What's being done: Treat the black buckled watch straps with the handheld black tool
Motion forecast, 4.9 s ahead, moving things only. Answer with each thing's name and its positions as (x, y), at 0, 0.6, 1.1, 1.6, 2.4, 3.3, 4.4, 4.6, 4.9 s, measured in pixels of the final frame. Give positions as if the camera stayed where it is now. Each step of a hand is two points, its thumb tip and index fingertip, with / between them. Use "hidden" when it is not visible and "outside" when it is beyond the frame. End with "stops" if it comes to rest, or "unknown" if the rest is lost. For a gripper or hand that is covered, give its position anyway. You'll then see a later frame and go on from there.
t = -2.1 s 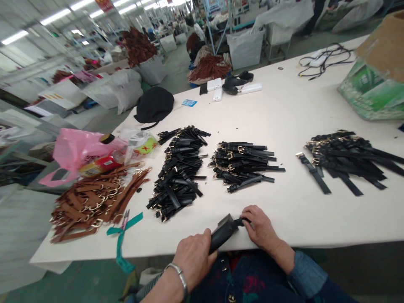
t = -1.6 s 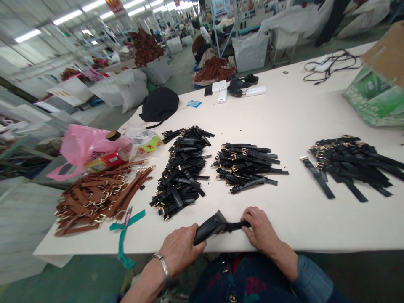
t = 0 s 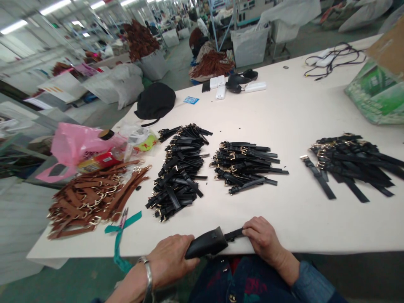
handheld black tool: (207, 243) (220, 243) (223, 238) (203, 250) (205, 244) (215, 234) (202, 239) (196, 235) (197, 238)
black buckled watch strap: (237, 233) (241, 233) (243, 231) (237, 234) (243, 227) (246, 224) (302, 180) (309, 175) hidden
left hand: (194, 259)/(192, 252) (209, 258)/(206, 253) (214, 254)/(210, 250) (193, 268)/(190, 263) (196, 263)/(193, 257) (208, 252)/(205, 246) (194, 261)/(193, 247) (188, 257)/(187, 243) (191, 257)/(188, 243)
right hand: (248, 232)/(244, 237) (249, 232)/(245, 236) (249, 232)/(245, 236) (248, 232)/(244, 236) (249, 226)/(247, 223) (248, 228)/(244, 223) (297, 186)/(298, 174) (297, 175)/(300, 163) (237, 196)/(232, 190)

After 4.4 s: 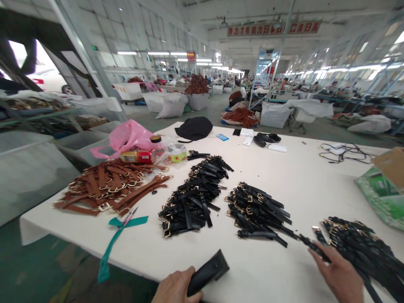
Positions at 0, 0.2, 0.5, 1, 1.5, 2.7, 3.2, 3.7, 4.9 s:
handheld black tool: (208, 272) (204, 265) (201, 269) (201, 268) (212, 266) (221, 264) (226, 267) (227, 268) (226, 258)
black buckled watch strap: (317, 250) (325, 247) hidden hidden hidden hidden hidden hidden hidden
black buckled watch strap: (261, 235) (261, 235) (261, 233) (243, 264) (245, 274) (248, 279) (251, 281) stops
left hand: (197, 294)/(195, 278) (193, 286)/(191, 271) (193, 289)/(189, 272) (194, 287)/(188, 272) (205, 283)/(200, 270) (212, 279)/(206, 270) (214, 282)/(212, 272) (214, 278)/(213, 270) (216, 266)/(211, 260)
right hand: (312, 255)/(313, 242) (313, 242)/(316, 231) (248, 241)/(244, 232) (235, 262)/(234, 254) (241, 273)/(239, 268) (242, 275)/(240, 265) (246, 274)/(242, 269) stops

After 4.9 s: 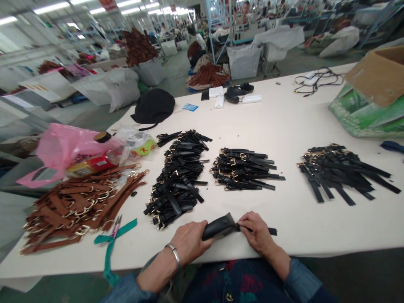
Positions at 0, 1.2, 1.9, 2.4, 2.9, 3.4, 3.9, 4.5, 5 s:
handheld black tool: (219, 226) (222, 222) (229, 237) (221, 234) (223, 236) (208, 241) (225, 243) (223, 245) (230, 231)
left hand: (210, 238)/(206, 233) (214, 236)/(208, 231) (221, 254)/(216, 246) (214, 253)/(209, 244) (215, 255)/(209, 248) (201, 262)/(195, 254) (218, 262)/(213, 254) (214, 263)/(210, 252) (222, 247)/(215, 242)
right hand: (243, 227)/(237, 226) (244, 228)/(239, 226) (250, 235)/(246, 225) (252, 234)/(247, 227) (253, 233)/(247, 227) (251, 232)/(243, 234) (250, 236)/(248, 238) (249, 237)/(243, 229) (249, 236)/(245, 229)

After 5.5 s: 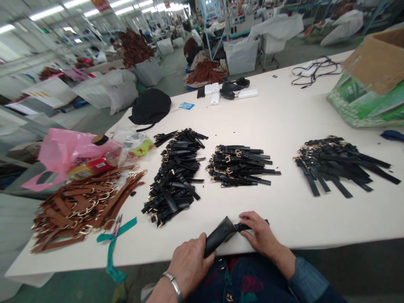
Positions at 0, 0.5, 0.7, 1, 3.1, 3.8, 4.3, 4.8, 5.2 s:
handheld black tool: (220, 235) (212, 240) (216, 237) (223, 229) hidden hidden (196, 249) (210, 243) (209, 240)
black buckled watch strap: (245, 226) (244, 227) (243, 227) (245, 227) (293, 179) hidden hidden hidden hidden
black buckled watch strap: hidden hidden hidden hidden hidden (240, 183) (239, 231) stops
right hand: (245, 232)/(240, 225) (245, 234)/(240, 226) (245, 233)/(240, 226) (244, 234)/(239, 225) (293, 184)/(293, 175) (227, 183)/(226, 183) (253, 226)/(250, 228) (236, 239)/(232, 227) (233, 235)/(231, 228)

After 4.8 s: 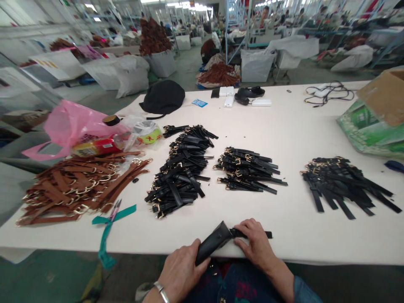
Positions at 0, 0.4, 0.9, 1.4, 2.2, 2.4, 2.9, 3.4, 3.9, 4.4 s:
handheld black tool: (213, 242) (212, 239) (219, 237) (219, 236) (219, 234) (212, 237) (214, 236) (223, 238) (228, 240) (225, 242)
left hand: (206, 259)/(201, 248) (205, 254)/(200, 246) (212, 253)/(207, 247) (211, 252)/(207, 246) (211, 251)/(206, 243) (205, 253)/(200, 248) (207, 252)/(202, 245) (214, 254)/(209, 248) (218, 258)/(214, 247) (217, 258)/(212, 245)
right hand: (239, 241)/(235, 229) (236, 238)/(234, 230) (239, 236)/(235, 230) (239, 237)/(235, 230) (239, 237)/(235, 229) (239, 238)/(235, 229) (239, 237)/(235, 229) (239, 237)/(235, 229) (254, 238)/(249, 229) (255, 239)/(249, 230)

